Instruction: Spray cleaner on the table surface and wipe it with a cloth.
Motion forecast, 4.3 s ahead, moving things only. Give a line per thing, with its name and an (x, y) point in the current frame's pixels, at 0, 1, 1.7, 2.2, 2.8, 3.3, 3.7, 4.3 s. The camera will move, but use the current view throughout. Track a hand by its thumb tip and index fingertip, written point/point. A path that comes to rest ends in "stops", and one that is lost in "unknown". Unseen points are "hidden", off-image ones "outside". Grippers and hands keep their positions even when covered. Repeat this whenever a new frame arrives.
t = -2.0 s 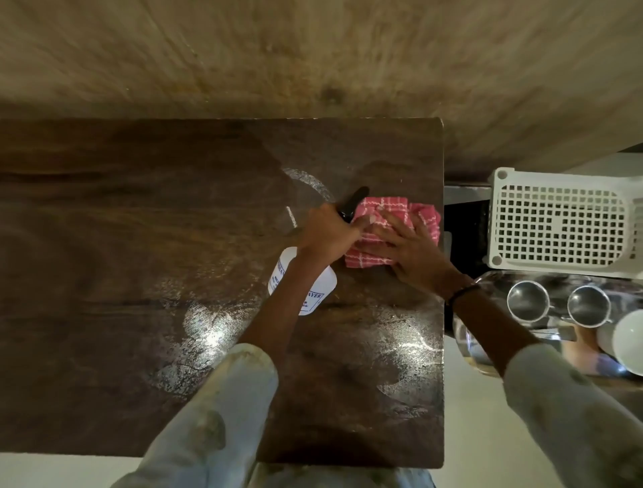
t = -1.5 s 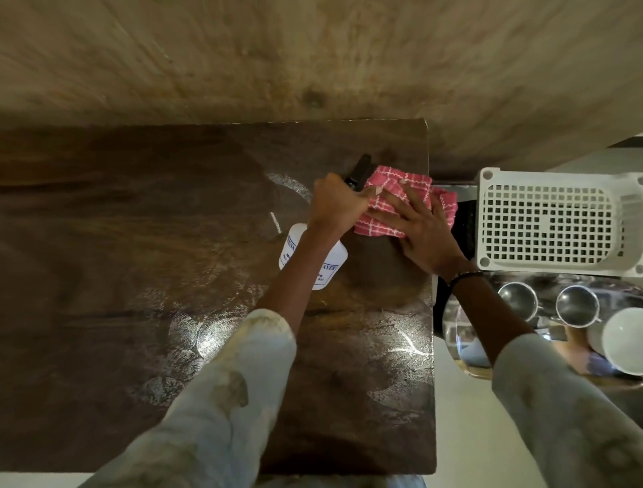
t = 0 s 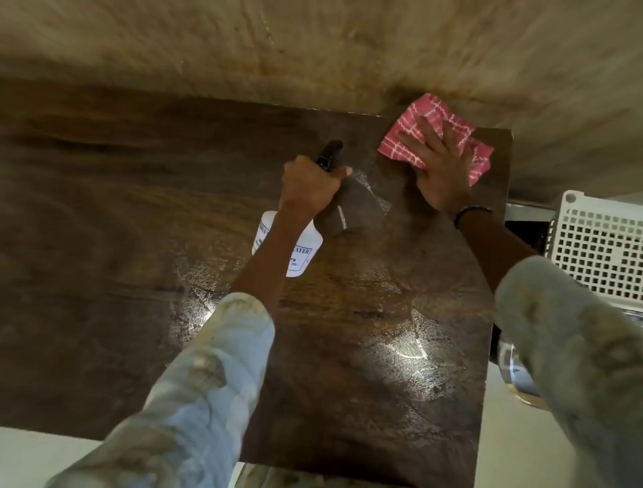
white spray bottle with black trigger: (293, 233) (245, 284) (219, 349) (180, 422) outside outside outside outside
red checkered cloth: (434, 141) (404, 178) (362, 245) (297, 314) (282, 399) (151, 342) (19, 305) (62, 309)
left hand: (354, 164)/(321, 171) (302, 212)/(286, 229) (274, 280)/(260, 290) (236, 357)/(223, 363) (146, 427)/(141, 431) (20, 399)/(19, 404) outside outside
right hand: (420, 165)/(403, 130) (388, 205)/(375, 168) (357, 273)/(328, 243) (275, 331)/(265, 295) (270, 419)/(252, 389) (138, 357)/(122, 320) (2, 323)/outside (60, 325)/(39, 293)

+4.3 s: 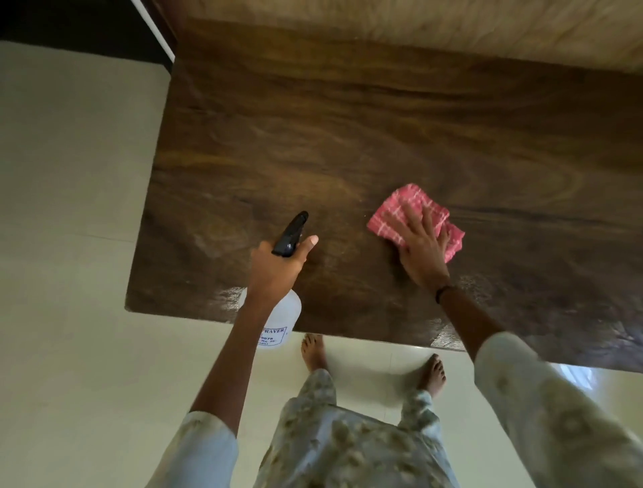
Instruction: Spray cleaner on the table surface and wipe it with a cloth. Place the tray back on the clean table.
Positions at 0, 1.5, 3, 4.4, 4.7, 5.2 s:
white spray bottle with black trigger: (273, 310) (113, 254) (116, 271) hidden hidden hidden
red checkered cloth: (416, 223) (301, 210) (223, 273) (212, 260) stops
left hand: (315, 235)/(298, 249) (140, 190)/(141, 206) (148, 249)/(89, 233) outside outside outside
right hand: (403, 241)/(388, 211) (280, 228)/(257, 196) (221, 291)/(214, 294) outside outside outside

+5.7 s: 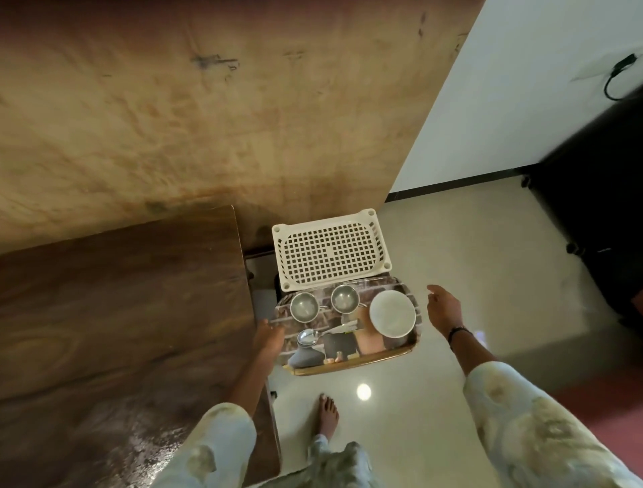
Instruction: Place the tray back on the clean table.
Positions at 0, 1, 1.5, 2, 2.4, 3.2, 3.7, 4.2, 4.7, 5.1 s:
patterned tray with cups, bowl and spoons: (347, 326) (347, 326) (325, 331) (188, 377) (11, 448) outside outside outside outside outside
left hand: (282, 326)/(271, 322) (280, 339)/(272, 333) (243, 339)/(238, 333) (77, 379)/(75, 361) outside outside outside outside outside outside
right hand: (434, 299)/(429, 290) (422, 312)/(411, 308) (419, 324)/(402, 311) (314, 372)/(304, 353) (162, 437)/(164, 405) outside outside (8, 394)/(16, 377) (12, 390)/(21, 373) (11, 388)/(19, 375)

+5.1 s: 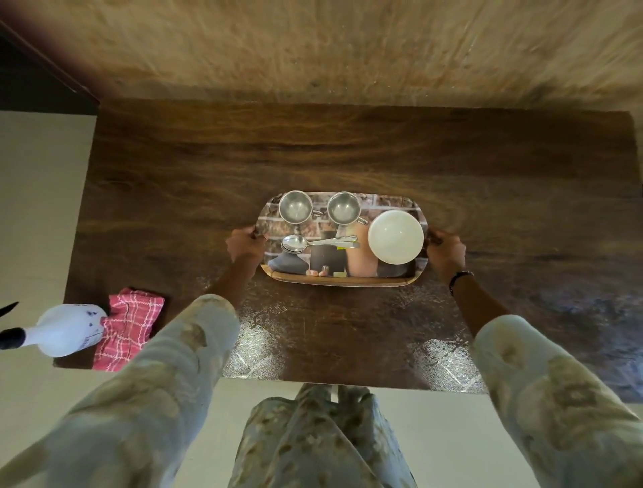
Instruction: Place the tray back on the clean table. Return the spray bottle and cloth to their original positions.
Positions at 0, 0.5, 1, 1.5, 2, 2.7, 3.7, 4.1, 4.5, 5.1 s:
white spray bottle with black trigger: (62, 330) (62, 330) (62, 330) (62, 330) (51, 330) (75, 341) (505, 434) outside outside outside
red checkered cloth: (128, 328) (128, 328) (128, 328) (128, 328) (133, 330) (127, 339) outside outside outside outside
left hand: (263, 235)/(258, 228) (244, 243)/(238, 238) (158, 317)/(154, 303) (30, 383)/(11, 369) (12, 327)/(26, 299) (50, 343)/(47, 319) (637, 472)/(577, 373) outside outside outside
right hand: (433, 242)/(426, 231) (408, 226)/(411, 209) (239, 271)/(240, 244) (129, 338)/(136, 323) (128, 331)/(161, 317) (121, 333)/(136, 324) outside outside outside outside

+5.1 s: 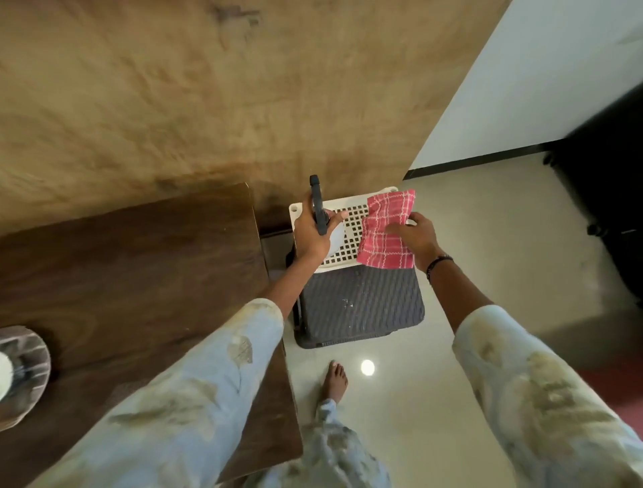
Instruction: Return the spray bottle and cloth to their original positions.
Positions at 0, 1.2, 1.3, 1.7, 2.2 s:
left hand: (342, 215)/(317, 195) (309, 251)/(290, 229) (310, 260)/(296, 243) (311, 278)/(305, 261) (302, 274)/(288, 256)
right hand: (384, 229)/(392, 218) (410, 227)/(410, 224) (411, 232)/(407, 233) (414, 246)/(409, 244) (411, 249)/(418, 237)

